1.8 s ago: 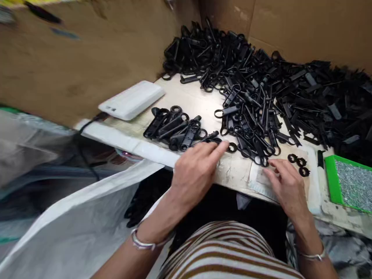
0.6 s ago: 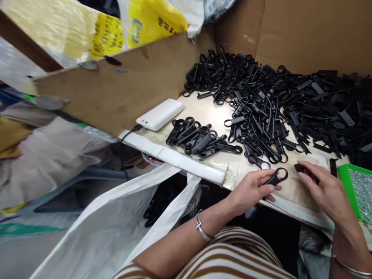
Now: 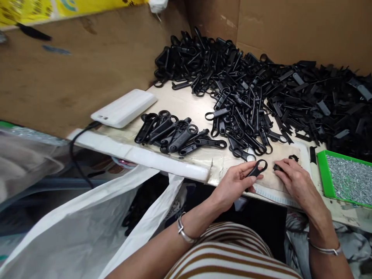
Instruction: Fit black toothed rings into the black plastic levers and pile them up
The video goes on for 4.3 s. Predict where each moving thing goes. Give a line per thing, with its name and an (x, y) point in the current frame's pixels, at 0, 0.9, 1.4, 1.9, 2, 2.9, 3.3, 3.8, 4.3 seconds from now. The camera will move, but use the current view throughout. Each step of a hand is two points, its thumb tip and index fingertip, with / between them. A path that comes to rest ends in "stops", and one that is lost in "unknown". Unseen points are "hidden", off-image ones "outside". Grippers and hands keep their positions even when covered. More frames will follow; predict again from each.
black plastic lever: (256, 170) (257, 176) (253, 177) (197, 134) (197, 129) (191, 136) stops
black plastic lever: (244, 155) (244, 155) (244, 155) (242, 155) (249, 158) (274, 174) (260, 172) stops
black toothed ring: (277, 167) (264, 171) (259, 174) (202, 132) (202, 128) stops
black toothed ring: (295, 168) (295, 168) (295, 168) (295, 168) (295, 168) (296, 169) (290, 170) (281, 174) (283, 174)
left hand: (262, 179)/(263, 163) (262, 183)/(269, 169) (255, 181)/(260, 171) (197, 143)/(204, 134) (196, 135)/(203, 130) (267, 170)/(267, 179) (275, 182)/(268, 160) (265, 169)/(269, 169) (267, 177)/(268, 165)
right hand: (276, 170)/(271, 164) (266, 176)/(262, 168) (258, 177)/(250, 175) (253, 166)/(248, 167) (263, 167)/(256, 167) (296, 173)/(298, 165) (292, 175)/(289, 166) (283, 179)/(278, 172) (282, 178)/(279, 168)

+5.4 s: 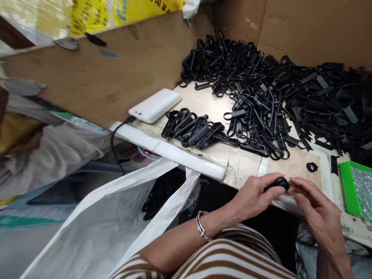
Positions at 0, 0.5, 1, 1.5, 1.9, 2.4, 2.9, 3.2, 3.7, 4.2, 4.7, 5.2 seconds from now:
black plastic lever: (275, 184) (255, 171) (217, 126) hidden hidden hidden hidden hidden hidden hidden hidden hidden
black plastic lever: (255, 150) (255, 150) (255, 156) (261, 164) (278, 176) (277, 176) (271, 175) (272, 173) (275, 176) (278, 180) (257, 164) (220, 132)
black toothed ring: (284, 184) (259, 169) (218, 123) hidden hidden hidden hidden hidden hidden hidden hidden hidden
black toothed ring: (312, 167) (312, 167) (312, 167) (311, 166) (310, 166) (306, 170) (300, 171) (297, 172) (282, 172) (285, 178) (262, 162) (227, 130)
left hand: (286, 191)/(292, 189) (254, 173)/(259, 159) (225, 141)/(235, 134) (240, 142)/(242, 130) (280, 184)/(286, 170) (285, 178)/(287, 181) (279, 178)/(279, 166) (282, 177)/(281, 164) (283, 183)/(293, 170) (286, 187)/(291, 178) (257, 166)/(261, 153) (220, 142)/(228, 136)
right hand: (292, 194)/(289, 181) (263, 174)/(255, 175) (267, 155)/(266, 149) (276, 159)/(274, 158) (313, 170)/(306, 168) (306, 173)/(299, 165) (300, 172)/(294, 165) (297, 176)/(294, 167) (284, 177)/(283, 169) (291, 186)/(287, 172) (266, 163)/(257, 162) (236, 122)/(226, 118)

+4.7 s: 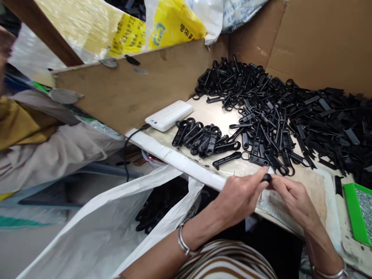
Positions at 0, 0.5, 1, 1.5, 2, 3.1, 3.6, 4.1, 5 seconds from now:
black plastic lever: (264, 180) (228, 145) (229, 148) (221, 137) (226, 136) hidden hidden hidden hidden
black toothed ring: (268, 178) (234, 143) (233, 144) (224, 134) (229, 133) hidden hidden hidden hidden
left hand: (265, 182)/(268, 169) (228, 155)/(235, 150) (227, 155)/(233, 150) (221, 148)/(226, 142) (228, 150)/(229, 137) unknown
right hand: (273, 180)/(263, 177) (243, 136)/(234, 131) (253, 138)/(247, 137) (266, 142)/(261, 142) (269, 152)/(266, 151) outside unknown

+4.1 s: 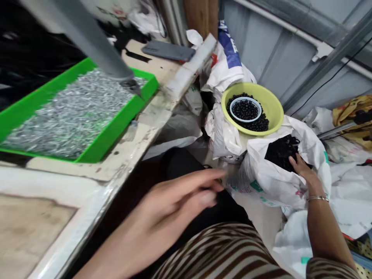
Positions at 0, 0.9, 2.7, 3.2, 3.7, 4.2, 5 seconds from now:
handful of black toothed rings: hidden (281, 162) (297, 155) (287, 151) (206, 165) hidden hidden
left hand: (192, 209)/(202, 184) (280, 179)/(280, 151) (294, 164)/(295, 151) (289, 163)/(285, 150) (217, 185)/(207, 158) outside outside
right hand: (289, 157)/(296, 154) (285, 156)/(282, 153) unknown

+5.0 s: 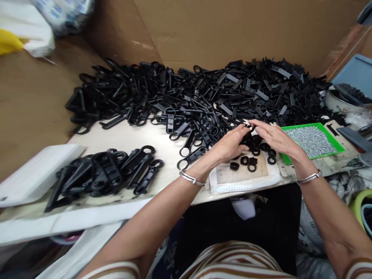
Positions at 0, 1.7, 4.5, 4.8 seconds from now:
handful of black toothed rings: hidden hidden (354, 215) (279, 139)
left hand: (246, 148)/(251, 130) (334, 242)/(363, 258) (362, 241)/(356, 183) (286, 157)/(279, 120)
right hand: (256, 129)/(247, 121) outside (354, 193)/(347, 185) (279, 125)/(279, 124)

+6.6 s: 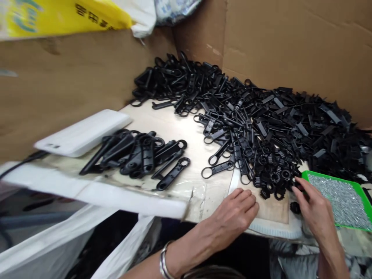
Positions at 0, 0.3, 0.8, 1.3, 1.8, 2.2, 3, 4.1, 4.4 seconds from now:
black plastic lever: hidden hidden (249, 147) (249, 211) (234, 202) (223, 195) (220, 197) (231, 210) (191, 194)
black toothed ring: hidden hidden hidden hidden (261, 199) (243, 204) (242, 198) (231, 208) (189, 193)
left hand: (250, 210)/(253, 212) (219, 186)/(226, 186) (208, 185)/(215, 180) (245, 208)/(256, 197) (243, 212)/(246, 197) (230, 203)/(233, 185) (230, 206)/(232, 182) (230, 218)/(240, 192) (185, 199)/(197, 175)
right hand: (294, 188)/(292, 178) (294, 186)/(292, 178) (253, 146)/(251, 144) (266, 197)/(261, 193) (276, 183)/(272, 184) (247, 197)/(245, 205) (243, 204)/(239, 191) unknown

